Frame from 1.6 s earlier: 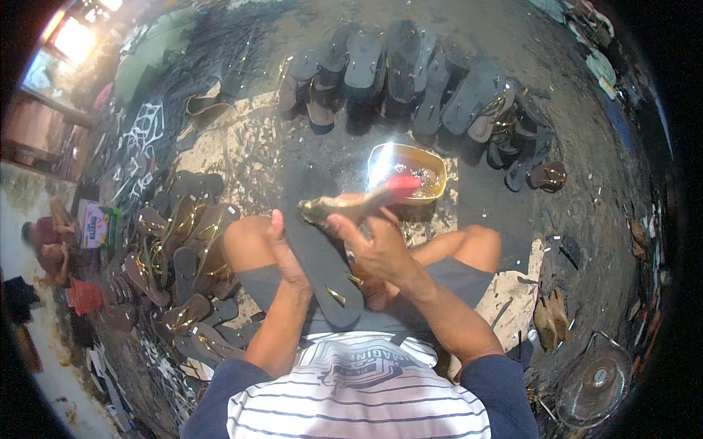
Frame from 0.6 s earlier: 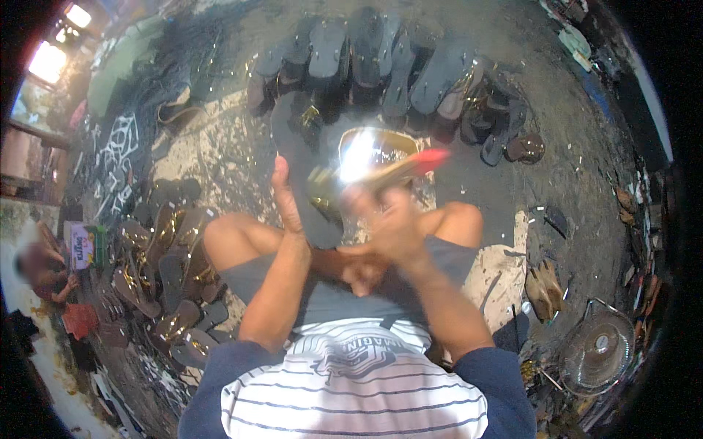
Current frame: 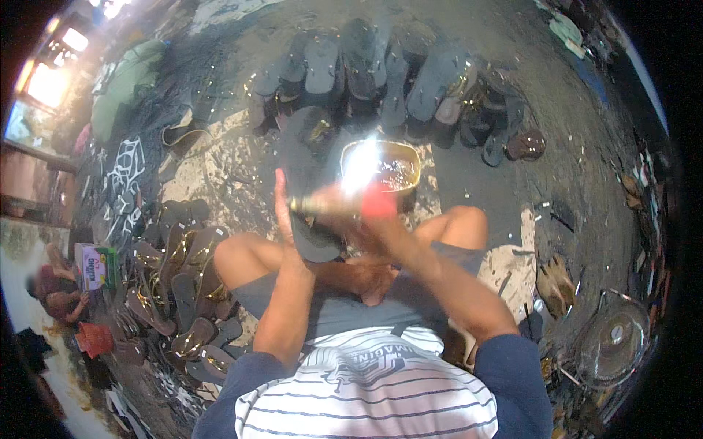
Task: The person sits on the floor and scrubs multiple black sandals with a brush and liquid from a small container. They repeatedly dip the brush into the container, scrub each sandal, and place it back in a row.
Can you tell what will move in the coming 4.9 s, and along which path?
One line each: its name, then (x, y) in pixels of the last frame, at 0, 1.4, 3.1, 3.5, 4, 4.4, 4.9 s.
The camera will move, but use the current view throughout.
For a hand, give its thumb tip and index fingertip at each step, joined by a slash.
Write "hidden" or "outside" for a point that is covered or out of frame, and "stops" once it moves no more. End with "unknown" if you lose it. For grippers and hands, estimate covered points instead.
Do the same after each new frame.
wooden brush with red tip: (343, 204) (491, 166) (483, 132) (327, 183) (335, 216) (340, 176) (344, 160)
black sandal with gold straps: (308, 181) hidden (389, 48) stops
black sandal with gold straps: hidden hidden (222, 257) (304, 261) (302, 245) (309, 254) (311, 255)
left hand: (280, 174)/(322, 161) (251, 150)/(269, 164) (260, 272)/(215, 246) (252, 225)/(287, 206) (255, 220)/(299, 197) (255, 226)/(297, 201) (265, 234)/(306, 213)
right hand: (332, 212)/(316, 197) (473, 167)/(471, 175) (459, 144)/(465, 136) (310, 197)/(313, 185) (318, 232)/(317, 215) (320, 199)/(327, 194) (335, 184)/(339, 172)

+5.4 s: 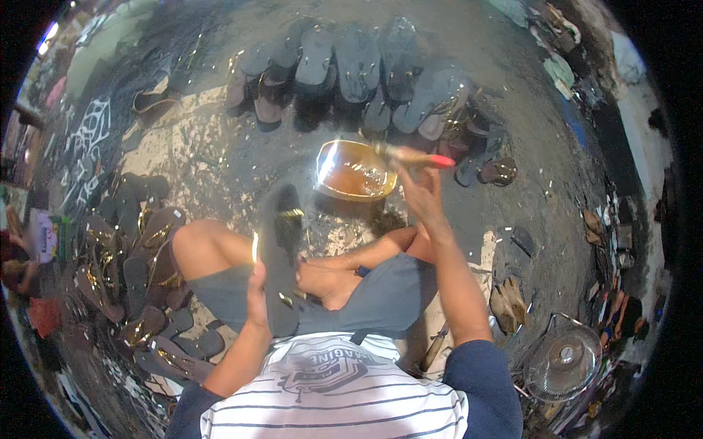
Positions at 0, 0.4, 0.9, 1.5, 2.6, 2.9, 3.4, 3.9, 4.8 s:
wooden brush with red tip: (409, 156) (351, 191) (309, 178) (420, 194) (410, 155) (372, 152) (454, 153) (298, 170) (338, 152)
black sandal with gold straps: (281, 261) (287, 177) (301, 184) (367, 84) (353, 67) (349, 62) stops
black sandal with gold straps: hidden hidden hidden hidden hidden (163, 275) (186, 245) (274, 263) (282, 256)
left hand: (251, 261)/(287, 252) (260, 171)/(298, 164) (265, 177)/(302, 168) (333, 65)/(354, 76) (116, 297)/(111, 286) (144, 286)/(141, 275) (219, 253)/(180, 222) (218, 225)/(264, 204) (234, 225)/(288, 201)
right hand: (397, 171)/(401, 160) (326, 200)/(328, 183) (300, 219)/(296, 197) (380, 214)/(385, 190) (387, 163)/(386, 161) (368, 164)/(374, 153) (436, 158)/(441, 148) (276, 194)/(281, 178) (321, 175)/(327, 164)

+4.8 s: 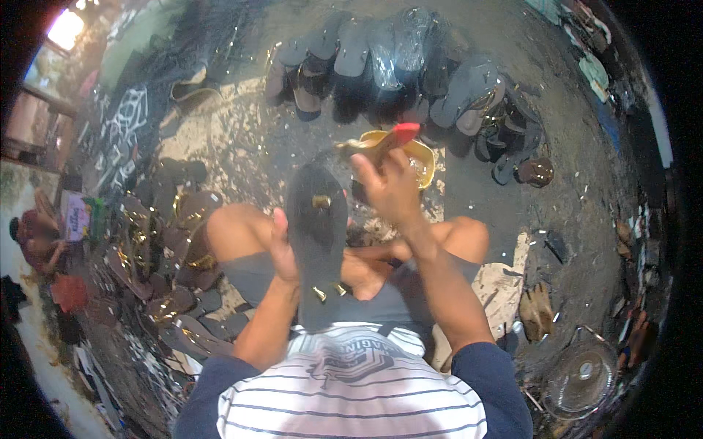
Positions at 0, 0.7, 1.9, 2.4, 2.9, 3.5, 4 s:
wooden brush with red tip: (379, 143) (484, 153) (357, 211) (453, 180) (505, 184) (408, 160) (521, 153)
black sandal with gold straps: (319, 244) (308, 190) (318, 167) (356, 54) (356, 48) stops
black sandal with gold straps: hidden hidden hidden hidden hidden (190, 197) (215, 197)
left hand: (272, 208)/(328, 188) (279, 190)/(324, 181) (292, 161)/(353, 159) (326, 42)/(354, 46) (190, 167)/(195, 180) (179, 200)/(179, 197) (238, 216)/(215, 179)
right hand: (362, 165)/(367, 154) (453, 166)/(458, 159) (336, 226)/(338, 206) (414, 194)/(419, 171) (492, 182)/(489, 190) (405, 166)/(412, 159) (501, 149)/(496, 152)

